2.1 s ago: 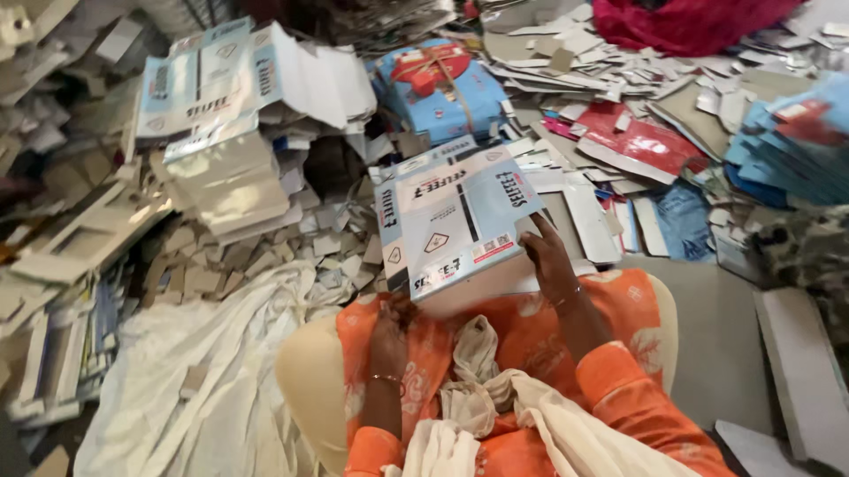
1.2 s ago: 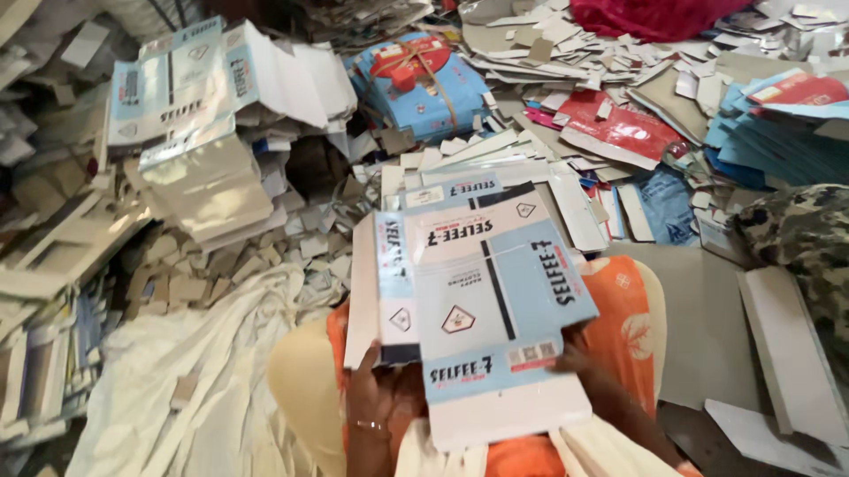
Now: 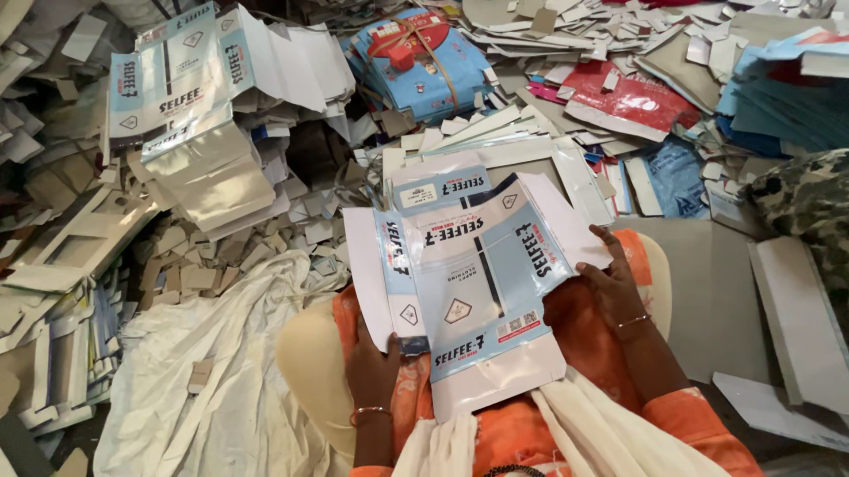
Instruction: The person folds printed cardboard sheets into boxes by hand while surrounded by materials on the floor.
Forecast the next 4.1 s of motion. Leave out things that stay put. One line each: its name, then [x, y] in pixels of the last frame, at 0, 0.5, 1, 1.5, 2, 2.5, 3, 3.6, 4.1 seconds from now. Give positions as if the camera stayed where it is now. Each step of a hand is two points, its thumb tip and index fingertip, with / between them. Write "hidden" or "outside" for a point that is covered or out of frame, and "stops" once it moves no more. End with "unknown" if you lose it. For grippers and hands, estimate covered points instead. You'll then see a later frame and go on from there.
blue and white SELFEE-7 printed cardboard sheet: [471, 276] [470, 276] [470, 273] [469, 277] [466, 275] [461, 276] [460, 274] [459, 267] [457, 287]
left hand: [394, 336]/[361, 313] [396, 337]/[361, 315] [387, 335]/[357, 317] [382, 334]/[357, 315] [383, 334]/[359, 313] [383, 334]/[358, 313] [384, 334]/[358, 314] [384, 330]/[358, 309] [366, 342]/[319, 315]
right hand: [581, 268]/[592, 231] [580, 265]/[585, 236] [705, 234]/[727, 211] [739, 247]/[762, 233] [607, 251]/[617, 227] [568, 258]/[565, 254] [567, 258]/[565, 253] [569, 256]/[568, 255] [568, 285]/[565, 273]

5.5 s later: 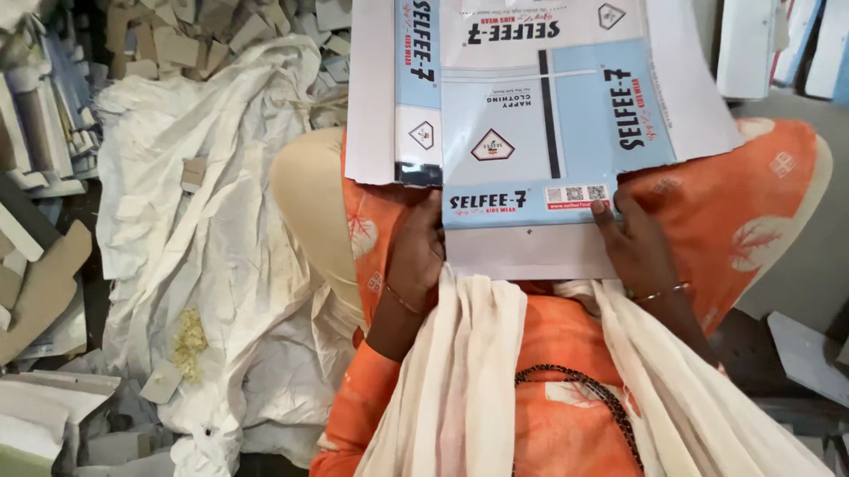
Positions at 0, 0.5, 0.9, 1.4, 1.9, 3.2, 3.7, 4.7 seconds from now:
blue and white SELFEE-7 printed cardboard sheet: [524, 106] [495, 72] [225, 96] [199, 249] [206, 244] [220, 217] stops
grey cardboard box blank with white flaps: [723, 33] [723, 33] [723, 33] [592, 19] [588, 11] [551, 91] [552, 94] [590, 86]
left hand: [439, 205]/[443, 199] [421, 159]/[399, 110] [171, 228]/[157, 224] [210, 329]/[205, 345] [232, 286]/[183, 332] [421, 135]/[422, 108] [421, 137]/[423, 109] [442, 125]/[407, 81]
right hand: [599, 210]/[605, 213] [596, 168]/[583, 157] [604, 85]/[617, 67] [564, 107]/[561, 91] [620, 23]/[597, 24] [501, 164]/[496, 130] [501, 167]/[497, 133] [536, 241]/[539, 216]

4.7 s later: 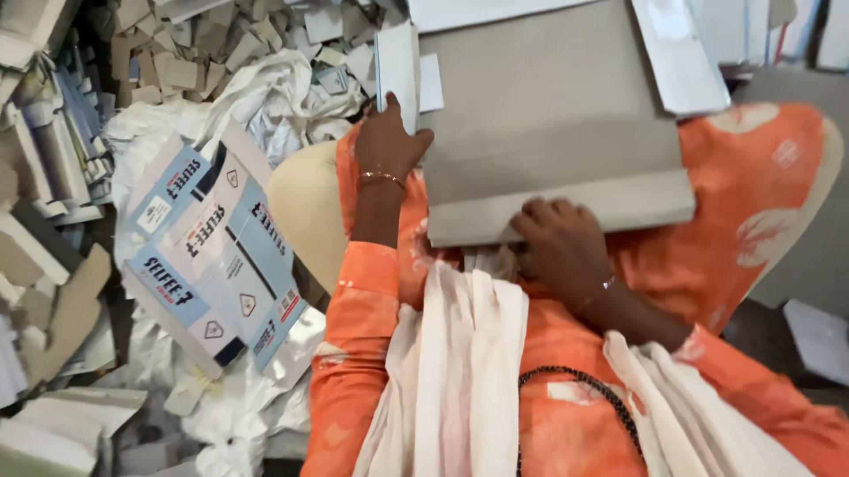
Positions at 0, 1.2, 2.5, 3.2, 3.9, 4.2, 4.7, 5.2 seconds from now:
grey cardboard box blank with white flaps: [544, 106] [500, 70] [509, 69] [511, 61] [513, 62] [515, 65] [517, 67] [519, 56]
small white cardboard tab: [430, 82] [361, 42] [390, 42] [419, 45] [428, 50] [432, 54] [437, 56] [467, 71]
left hand: [424, 138]/[386, 96] [416, 93]/[373, 71] [440, 70]/[397, 53] [444, 76]/[423, 58] [445, 71]/[425, 27] [451, 66]/[415, 33] [462, 64]/[426, 29] [491, 88]/[465, 41]
right hand: [521, 249]/[522, 225] [619, 48]/[658, 4] [609, 47]/[625, 21] outside outside outside outside outside

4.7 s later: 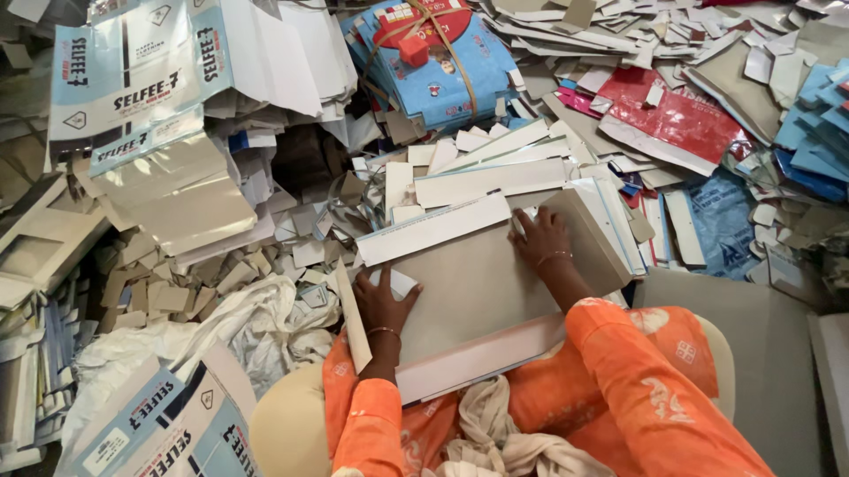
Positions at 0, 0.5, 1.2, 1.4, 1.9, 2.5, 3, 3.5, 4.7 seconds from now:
grey cardboard box blank with white flaps: [467, 289] [468, 284] [470, 285] [471, 284] [473, 285] [472, 306] [472, 306] [472, 306] [479, 284]
small white cardboard tab: [398, 282] [425, 299] [425, 297] [425, 297] [431, 314] [437, 316] [449, 364] hidden [271, 321]
small white and grey cardboard tab: [523, 217] [526, 224] [532, 244] [534, 249] [539, 262] [501, 300] [469, 423] hidden [299, 324]
left hand: [420, 287]/[387, 261] [448, 312]/[421, 275] [448, 312]/[420, 275] [446, 308]/[419, 272] [453, 334]/[427, 295] [465, 320]/[462, 289] [423, 373]/[467, 339] [453, 391]/[496, 351] [247, 331]/[240, 321]
right hand: [515, 234]/[516, 209] [525, 233]/[532, 198] [523, 236]/[531, 223] [518, 245]/[531, 227] [535, 280]/[547, 234] [515, 305]/[504, 293] [446, 437]/[453, 403] [456, 409]/[438, 379] [577, 317]/[577, 309]

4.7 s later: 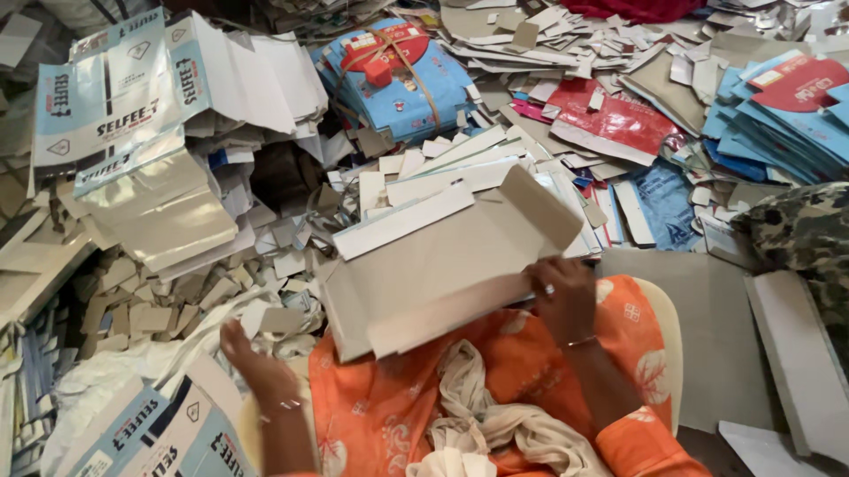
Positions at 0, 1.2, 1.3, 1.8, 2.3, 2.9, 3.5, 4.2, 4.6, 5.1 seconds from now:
grey cardboard box blank with white flaps: [440, 262] [403, 285] [399, 291] [386, 313] [387, 311] [378, 292] [371, 289] stops
small grey cardboard tab: hidden [509, 299] [497, 314] [483, 366] [473, 347] [462, 325] [461, 326] [463, 324] [469, 321] [476, 318]
left hand: [232, 325]/[225, 323] [383, 369]/[329, 365] [402, 377]/[342, 353] [496, 400]/[474, 347] [475, 391]/[446, 335] [481, 345]/[446, 298] [474, 341]/[441, 300] [470, 340]/[443, 301] [466, 338]/[444, 302] [480, 344]/[446, 302]
right hand: [529, 284]/[527, 276] [491, 354]/[481, 348] [474, 384]/[460, 381] [503, 387]/[500, 383] [472, 387]/[470, 354] [469, 318]/[469, 300] [471, 317]/[478, 311] [461, 324]/[475, 306] [467, 325]/[482, 306] [470, 310]/[478, 301]

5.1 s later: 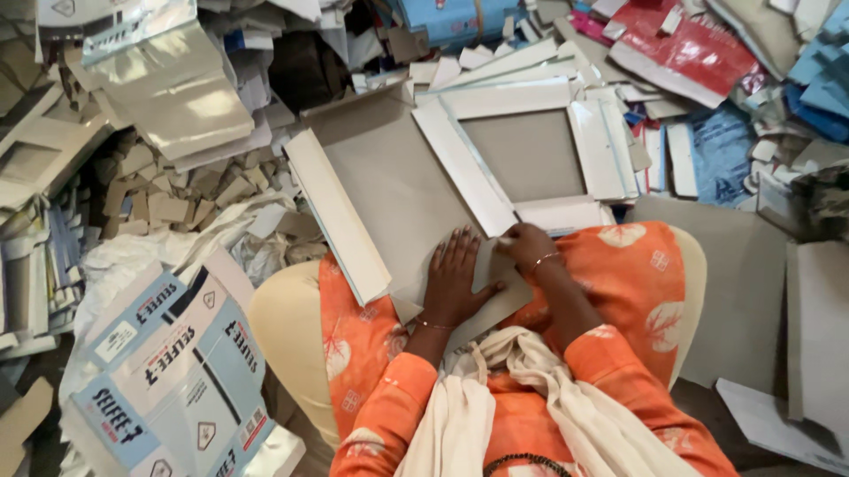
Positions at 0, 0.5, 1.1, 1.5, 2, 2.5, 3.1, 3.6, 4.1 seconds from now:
grey cardboard box blank with white flaps: [401, 205] [405, 199] [392, 203] [397, 211] [401, 219] [394, 210] [435, 241] [458, 256] [451, 245]
small grey cardboard tab: [501, 254] [508, 248] [525, 231] [547, 209] hidden hidden hidden hidden hidden
left hand: [504, 282]/[475, 233] [505, 288]/[478, 232] [504, 276]/[473, 225] [467, 307]/[458, 284] [420, 340]/[418, 322] [400, 317]/[396, 302] [433, 344]/[426, 322] [433, 343]/[434, 330] [418, 323]/[423, 310]
right hand: [497, 246]/[506, 238] [501, 245]/[511, 236] [519, 217]/[522, 214] [569, 207]/[561, 196] [323, 194]/[342, 123] [442, 328]/[432, 298] [473, 330]/[466, 291] [478, 332]/[473, 265] [435, 332]/[429, 304]

